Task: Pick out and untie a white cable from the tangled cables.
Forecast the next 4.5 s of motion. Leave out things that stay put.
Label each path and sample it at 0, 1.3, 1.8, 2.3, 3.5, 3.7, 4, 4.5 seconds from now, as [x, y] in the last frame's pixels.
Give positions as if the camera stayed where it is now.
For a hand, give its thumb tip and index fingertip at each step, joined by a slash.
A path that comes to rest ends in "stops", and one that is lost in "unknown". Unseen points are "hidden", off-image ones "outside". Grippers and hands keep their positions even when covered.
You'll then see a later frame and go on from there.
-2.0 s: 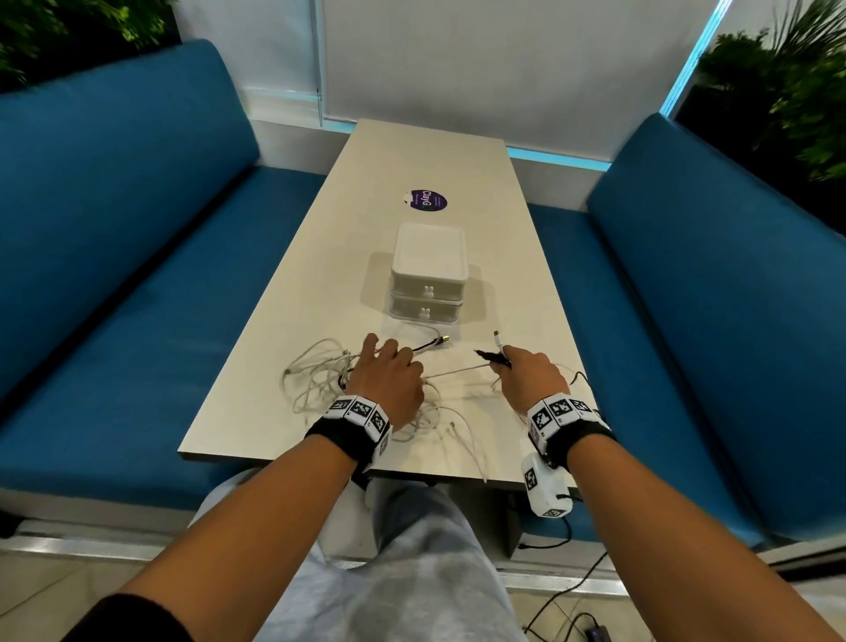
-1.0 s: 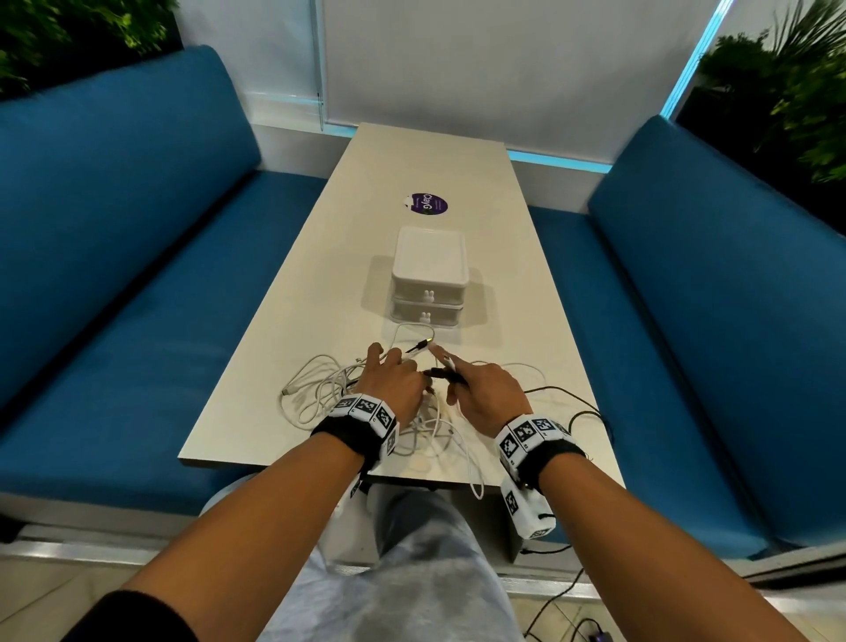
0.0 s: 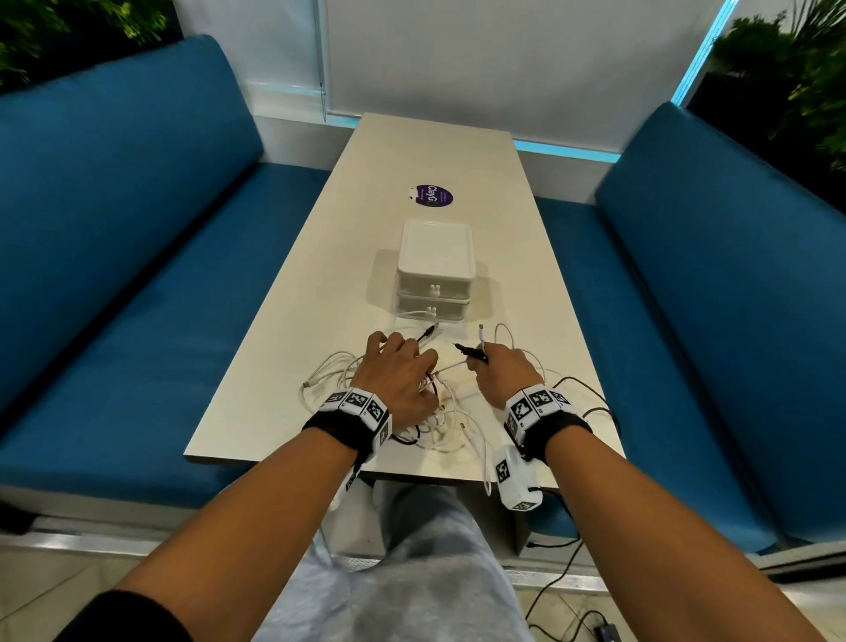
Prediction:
tangle of black and white cables: [403, 402] [421, 390] [421, 390] [414, 388] [367, 370] stops
bunch of black and white cables: [473, 352] [487, 345] [499, 343] [518, 344] [594, 389] [568, 357] [512, 376] [493, 398]
left hand: [428, 391]/[423, 373] [395, 373]/[412, 358] [415, 368]/[407, 362] [404, 381]/[401, 360] [451, 395]/[435, 397] [434, 395]/[455, 374] [457, 410]/[488, 392] [472, 382]/[474, 389]
right hand: [471, 359]/[476, 362] [489, 356]/[480, 362] [497, 351]/[491, 356] [520, 353]/[522, 355] [605, 401]/[607, 406] [578, 369]/[579, 380] [512, 386]/[515, 394] [466, 420]/[480, 425]

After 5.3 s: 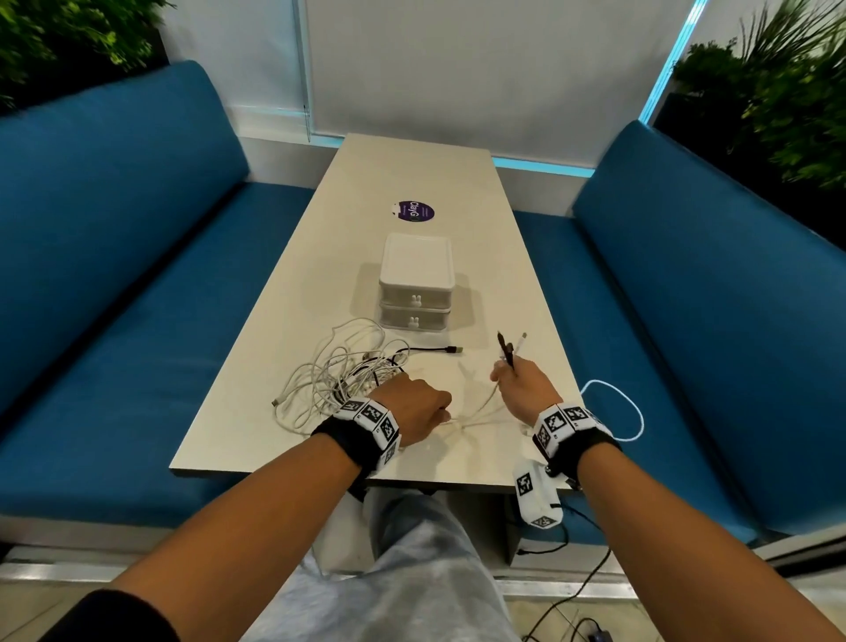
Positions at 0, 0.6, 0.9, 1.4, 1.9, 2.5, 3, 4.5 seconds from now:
tangle of black and white cables: [344, 375] [339, 373] [340, 371] [337, 372] [335, 374] [338, 381] [335, 378] [327, 382]
bunch of black and white cables: [508, 352] [474, 379] [506, 357] [451, 379] [489, 378] [458, 376] [503, 361] [438, 382]
white cable: [478, 408] [462, 404] [473, 398] [439, 390] [460, 386] [449, 383] [463, 403] [422, 390]
left hand: [447, 408]/[430, 411] [441, 399]/[423, 400] [434, 393]/[414, 404] [436, 388]/[421, 388] [429, 388]/[418, 392] [437, 388]/[433, 384] [414, 393]/[409, 399] [416, 391]/[408, 402]
right hand: [502, 359]/[491, 378] [478, 386]/[482, 397] [511, 366]/[518, 376] [445, 389]/[450, 403] [502, 383]/[504, 382] [453, 383]/[456, 396] [504, 370]/[513, 371] [438, 393]/[443, 398]

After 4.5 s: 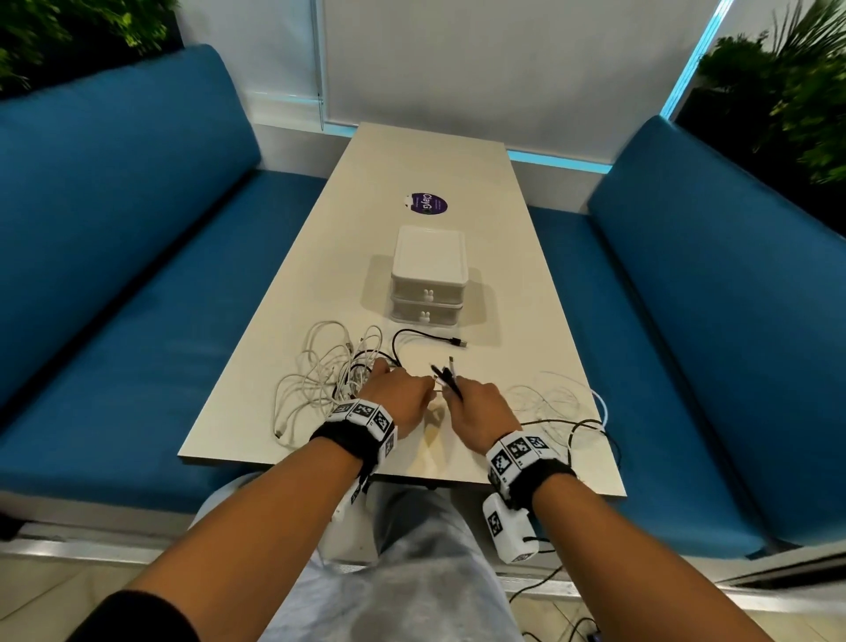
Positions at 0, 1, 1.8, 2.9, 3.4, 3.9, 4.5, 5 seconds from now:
bunch of black and white cables: [448, 379] [488, 359] [527, 373] [569, 371] [480, 369] [476, 373] [480, 361] [473, 351]
white cable: [438, 389] [460, 385] [477, 390] [594, 337] [573, 370] [571, 373] [573, 374] [564, 371]
left hand: [426, 387]/[417, 398] [429, 388]/[416, 394] [419, 393]/[414, 391] [389, 381]/[408, 380] [396, 404]/[399, 403] [408, 407]/[410, 410] [432, 381]/[422, 395] [442, 364]/[431, 386]
right hand: [448, 389]/[453, 395] [490, 373]/[495, 368] [532, 382]/[538, 387] [587, 390]/[584, 389] [483, 385]/[478, 395] [476, 387]/[474, 401] [477, 373]/[466, 395] [467, 360]/[454, 378]

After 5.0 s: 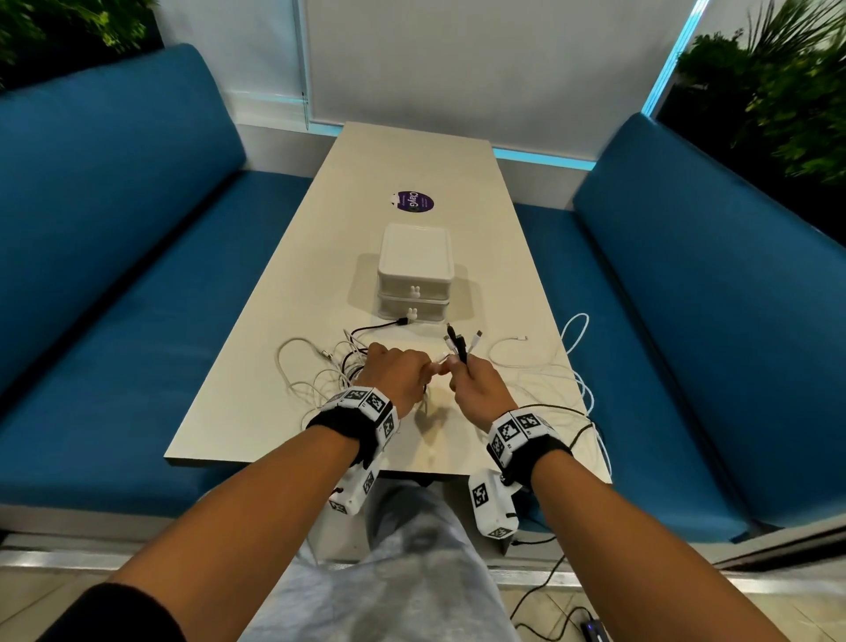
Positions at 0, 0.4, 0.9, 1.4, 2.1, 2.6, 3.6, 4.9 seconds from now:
bunch of black and white cables: [460, 345] [464, 344] [490, 354] [468, 346] [499, 375] [433, 374] [444, 373] [439, 384]
left hand: [429, 359]/[419, 381] [430, 380]/[421, 400] [416, 387]/[414, 397] [412, 398]/[413, 403] [417, 401]/[406, 400] [423, 392]/[419, 398] [424, 390]/[414, 396] [418, 388]/[409, 395]
right hand: [454, 355]/[442, 373] [453, 352]/[447, 366] [494, 366]/[483, 373] [465, 359]/[455, 376] [503, 385]/[516, 395] [431, 387]/[433, 388] [442, 383]/[444, 385] [438, 395]/[437, 402]

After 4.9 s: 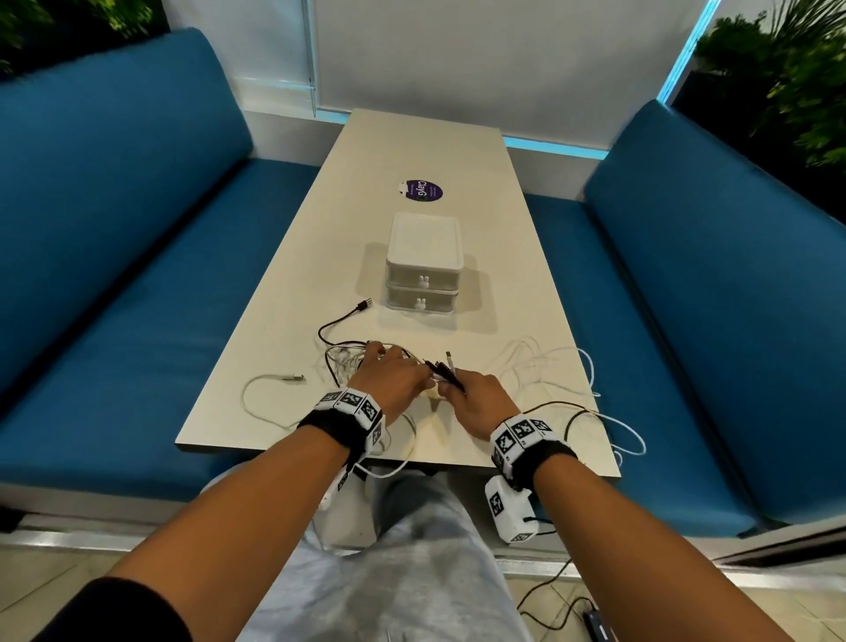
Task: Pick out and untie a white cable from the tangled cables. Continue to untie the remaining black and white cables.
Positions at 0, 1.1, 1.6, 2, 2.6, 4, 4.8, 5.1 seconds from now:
tangle of black and white cables: [352, 364] [351, 368] [375, 383] [375, 383] [375, 383] [396, 382] [424, 388] [413, 371]
bunch of black and white cables: [447, 375] [482, 373] [554, 347] [453, 354] [405, 367] [416, 375] [479, 336] [481, 335]
left hand: [426, 378]/[417, 385] [421, 373]/[433, 353] [371, 349]/[395, 324] [282, 372]/[287, 352] [289, 362]/[282, 358] [376, 368]/[389, 365] [438, 328]/[426, 342] [455, 343]/[443, 355]
right hand: [446, 385]/[445, 392] [491, 383]/[492, 384] [557, 359]/[560, 373] [452, 367]/[451, 380] [400, 378]/[398, 385] [424, 388]/[428, 384] [471, 347]/[456, 360] [465, 336]/[455, 360]

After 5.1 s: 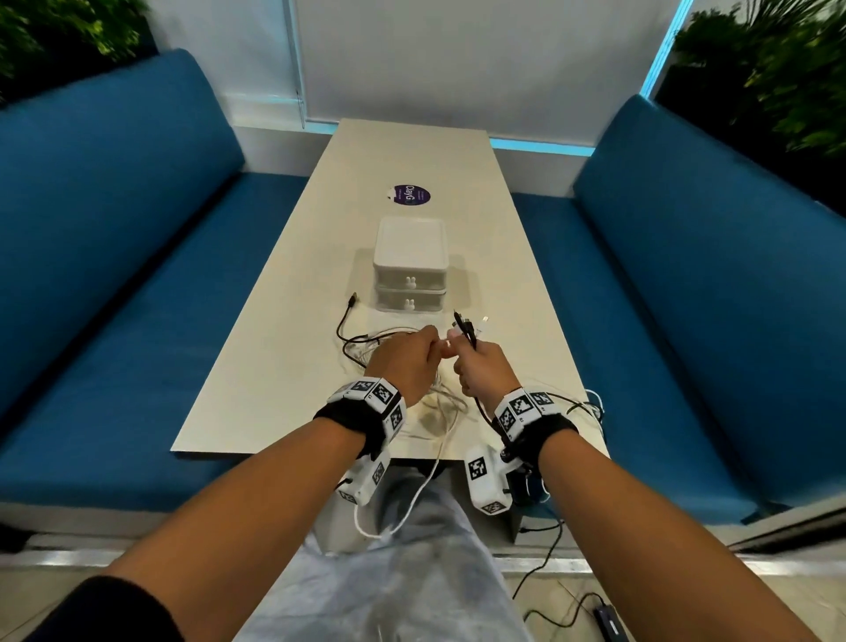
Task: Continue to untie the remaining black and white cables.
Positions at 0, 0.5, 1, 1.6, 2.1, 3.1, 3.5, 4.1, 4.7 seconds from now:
tangle of black and white cables: [403, 371] [397, 359] [387, 341] [392, 333] [387, 340] [364, 333] [364, 333] [364, 333] [376, 338]
bunch of black and white cables: [467, 331] [484, 334] [493, 334] [487, 335] [481, 336] [506, 334] [502, 323] [468, 349] [472, 340]
left hand: [440, 340]/[430, 352] [459, 434]/[439, 368] [414, 369]/[426, 367] [366, 310]/[402, 306] [354, 325]/[380, 315] [446, 382]/[443, 385] [440, 392]/[447, 395] [441, 392]/[444, 392] [437, 369]/[430, 379]
right hand: [452, 332]/[443, 357] [469, 346]/[464, 348] [489, 345]/[486, 347] [487, 349]/[485, 354] [479, 348]/[476, 355] [508, 346]/[500, 359] [491, 332]/[482, 352] [466, 359]/[475, 373] [468, 350]/[468, 360]

